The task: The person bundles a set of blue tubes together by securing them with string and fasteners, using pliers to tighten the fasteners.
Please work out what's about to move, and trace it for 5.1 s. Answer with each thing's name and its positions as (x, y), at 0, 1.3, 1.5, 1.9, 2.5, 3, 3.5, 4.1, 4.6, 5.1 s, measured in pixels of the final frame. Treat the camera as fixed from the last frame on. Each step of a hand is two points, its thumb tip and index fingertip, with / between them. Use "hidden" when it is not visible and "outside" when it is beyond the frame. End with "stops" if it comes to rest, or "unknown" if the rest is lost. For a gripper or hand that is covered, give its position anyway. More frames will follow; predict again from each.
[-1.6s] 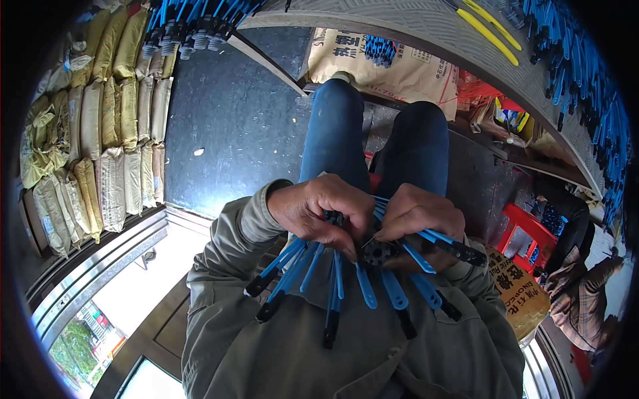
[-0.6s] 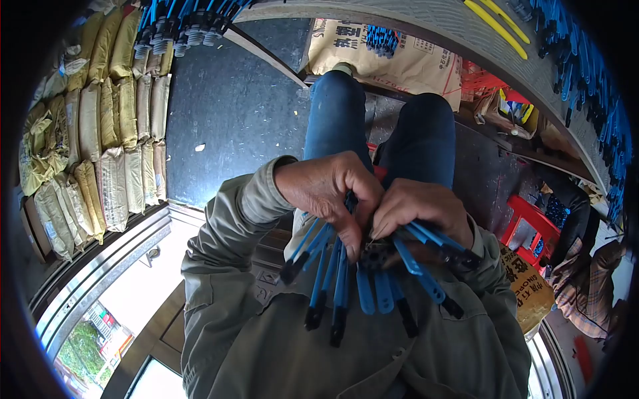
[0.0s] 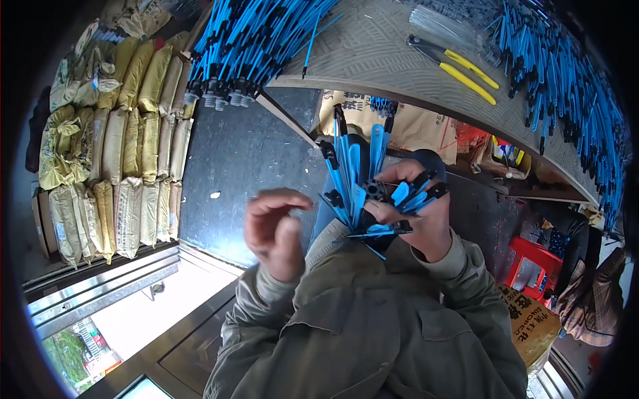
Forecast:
small blue tube assembly with black hub: (371, 192) (384, 232) (349, 249) (358, 266) (359, 267) (351, 248) (377, 255) (342, 215) (349, 198) (351, 226)
yellow-handled pliers: (457, 69) (457, 69) (457, 69) (457, 69) (457, 69) (457, 69) (457, 69) (454, 61) (488, 91) (440, 195)
left hand: (306, 209)/(294, 183) (379, 256)/(376, 221) (357, 266)/(363, 232) (358, 295)/(369, 255) (374, 289)/(369, 256) (376, 252)/(366, 232) (384, 256)/(385, 241) (366, 222)/(369, 208) (372, 213)/(371, 200) (370, 233)/(376, 214)
right hand: (367, 215)/(377, 187) (384, 258)/(389, 214) (394, 270)/(380, 241) (367, 282)/(365, 268) (371, 274)/(373, 257) (380, 255)/(380, 242) (406, 251)/(380, 227) (475, 96)/(485, 88) (474, 119)/(474, 122) (442, 176)/(428, 169)

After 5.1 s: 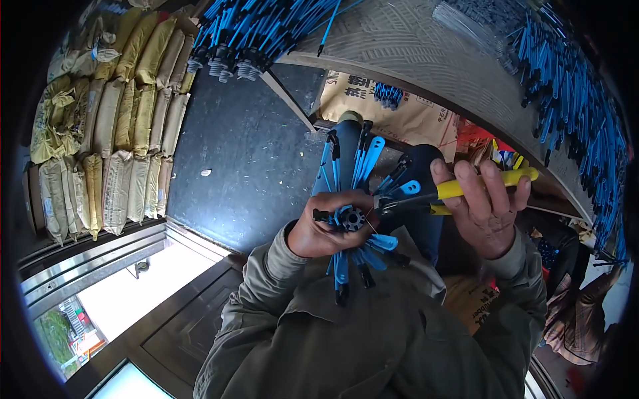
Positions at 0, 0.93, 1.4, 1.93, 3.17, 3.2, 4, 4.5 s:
small blue tube assembly with black hub: (350, 217) (357, 223) (353, 230) (352, 226) (352, 222) (352, 223) (363, 233) (367, 201)
yellow-handled pliers: (449, 195) (418, 224) (410, 244) (410, 226) (405, 222) (405, 222) (432, 236) (429, 231)
left hand: (369, 226)/(377, 207) (370, 237)/(383, 205) (367, 260)/(383, 221) (374, 254)/(386, 209) (378, 251)/(374, 205) (379, 251)/(374, 205) (372, 268)/(382, 229) (381, 242)/(385, 209)
right hand: (449, 176)/(437, 167) (434, 237)/(438, 214) (438, 278)/(424, 254) (435, 226)/(437, 207) (418, 233)/(419, 212) (416, 233)/(418, 212) (448, 262)/(451, 238) (426, 248)/(437, 226)

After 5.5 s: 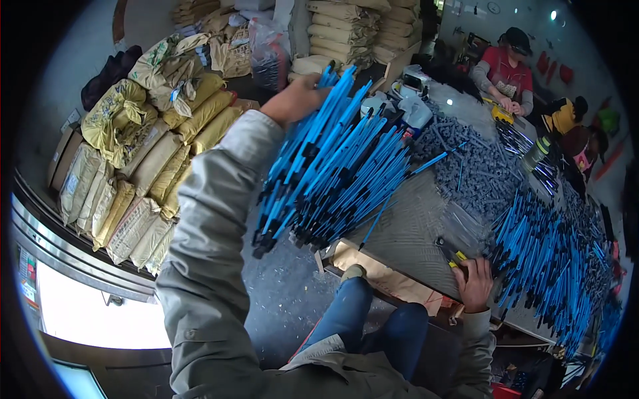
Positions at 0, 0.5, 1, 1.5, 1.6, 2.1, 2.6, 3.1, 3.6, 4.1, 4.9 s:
left hand: (335, 94)/(333, 90) (352, 97)/(345, 90) (304, 148)/(304, 162) (291, 167)/(296, 164) (297, 179)/(297, 165) (296, 184)/(300, 173) (253, 212)/(253, 181) (241, 211)/(245, 190) (438, 273)/(442, 254) (437, 272)/(439, 263) (414, 341)/(431, 340)
right hand: (457, 269)/(466, 266) (463, 270)/(467, 266) (385, 242)/(385, 229) (363, 230)/(369, 221) (356, 242)/(362, 231) (386, 309)/(390, 299) (385, 347)/(389, 343) (415, 332)/(415, 331) (467, 305)/(469, 303) (456, 323)/(458, 322) (435, 358)/(434, 354)

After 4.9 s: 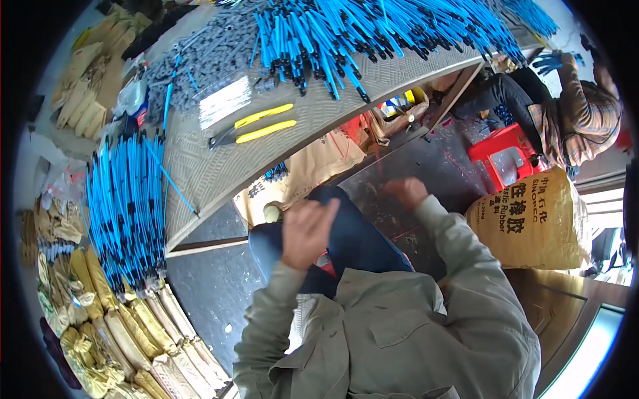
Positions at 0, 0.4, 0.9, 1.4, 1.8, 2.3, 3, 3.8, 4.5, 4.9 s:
large bundle of blue tubes: (128, 211) (128, 211) (128, 211) (128, 211) (145, 199) (143, 193) (143, 193) (143, 198) (198, 243) (200, 270)
red string: hidden (338, 269) (167, 345) (144, 282) (151, 262) (123, 190) (149, 181) (147, 192) (243, 282) (282, 221)
left hand: (324, 223)/(332, 205) (332, 305)/(345, 285) (182, 372)/(173, 358) (169, 293)/(164, 276) (172, 292)/(175, 273) (113, 244)/(117, 230) (131, 213)/(143, 214) (141, 223)/(148, 212) (204, 271)/(204, 258) (233, 275)/(224, 253)
right hand: (390, 193)/(385, 191) (366, 237)/(353, 234) (123, 287)/(125, 291) (98, 255)/(107, 252) (110, 218)/(121, 215) (150, 99)/(159, 96) (179, 169)/(185, 172) (181, 181)/(185, 192) (231, 212)/(230, 228) (220, 224)/(218, 241)

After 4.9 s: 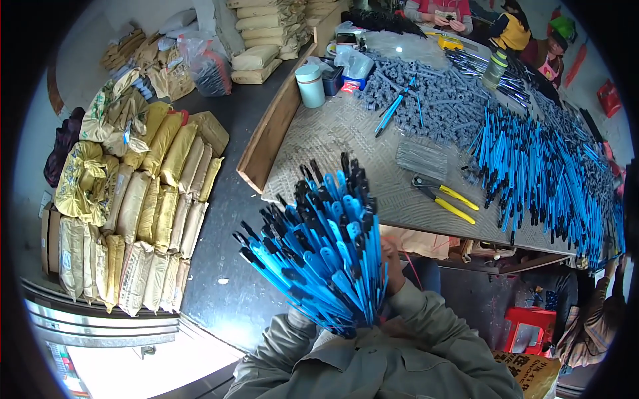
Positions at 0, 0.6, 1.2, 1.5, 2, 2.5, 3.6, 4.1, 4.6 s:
large bundle of blue tubes: (324, 249) (316, 94) (310, 100) (252, 197) (307, 369) (301, 366) (313, 368) (342, 361) (359, 354)
red string: (411, 269) (388, 248) (359, 221) (341, 205) (343, 272) (301, 294) (345, 308) (316, 264) (302, 296)
left hand: (330, 270)/(336, 248) (259, 102)/(282, 87) (274, 86)/(303, 71) (258, 176)/(286, 164) (299, 341)/(323, 340) (325, 306)/(346, 313) (341, 299)/(356, 314) (316, 277)/(324, 294) (307, 303)/(318, 317)
right hand: (371, 233)/(356, 242) (360, 76)/(350, 78) (366, 61)/(343, 56) (348, 107)/(322, 105) (339, 286)/(323, 292) (320, 307)/(312, 304) (375, 280)/(360, 278) (398, 292)/(389, 286) (418, 317)/(408, 318)

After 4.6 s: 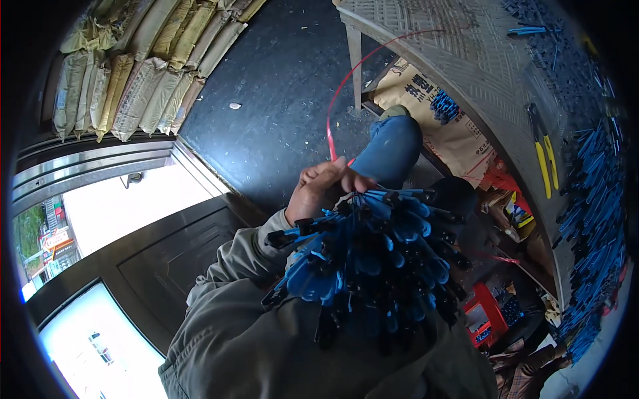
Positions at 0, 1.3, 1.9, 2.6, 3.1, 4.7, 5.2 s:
large bundle of blue tubes: (369, 259) (382, 211) (374, 215) (394, 222) (403, 236) (385, 227) (389, 227)
red string: (332, 150) (414, 230) (412, 237) (402, 189) (412, 206) (403, 223) (409, 211)
left hand: (337, 161)/(344, 188) (375, 260)/(384, 253) (412, 222)/(408, 219) (399, 198)/(392, 196) (412, 195)/(404, 195) (422, 186)/(414, 195) (419, 185)/(412, 196)
right hand: (444, 247)/(433, 242) (416, 181)/(410, 173) (393, 186)/(391, 180) (424, 200)/(422, 189) (392, 227)/(398, 217) (410, 202)/(415, 203) (427, 197)/(422, 205)

